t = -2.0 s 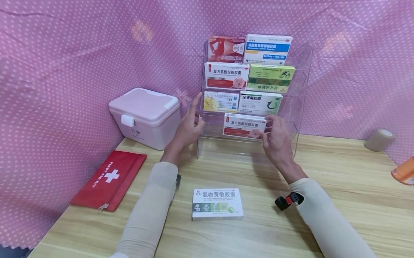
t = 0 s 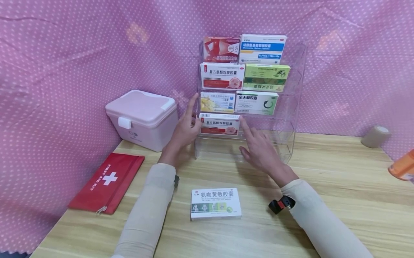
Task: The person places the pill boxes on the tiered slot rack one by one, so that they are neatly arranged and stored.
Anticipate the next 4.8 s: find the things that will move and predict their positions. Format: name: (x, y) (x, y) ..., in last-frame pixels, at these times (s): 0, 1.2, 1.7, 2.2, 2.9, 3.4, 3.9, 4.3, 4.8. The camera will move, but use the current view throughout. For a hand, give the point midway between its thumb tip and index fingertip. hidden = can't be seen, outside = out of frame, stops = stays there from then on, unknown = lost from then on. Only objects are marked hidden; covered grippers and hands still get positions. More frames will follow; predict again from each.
right hand: (237, 133) (229, 176) (225, 192) (226, 204) (226, 205) (226, 204) (227, 204) (227, 203) (229, 194)

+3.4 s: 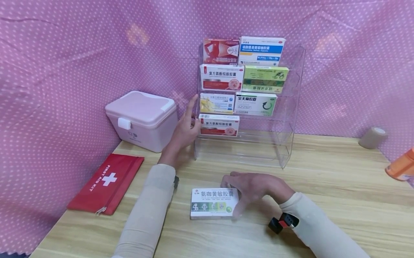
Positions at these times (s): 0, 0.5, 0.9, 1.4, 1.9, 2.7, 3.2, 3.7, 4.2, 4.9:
white pill box with green picture strip: (215, 203) (215, 203) (215, 202) (215, 200) (224, 174) (270, 114) (269, 115) (263, 124) (258, 128) (258, 128)
right hand: (226, 205) (227, 205) (226, 204) (228, 195) (234, 164) (284, 113) (283, 115) (276, 121) (269, 125) (271, 126)

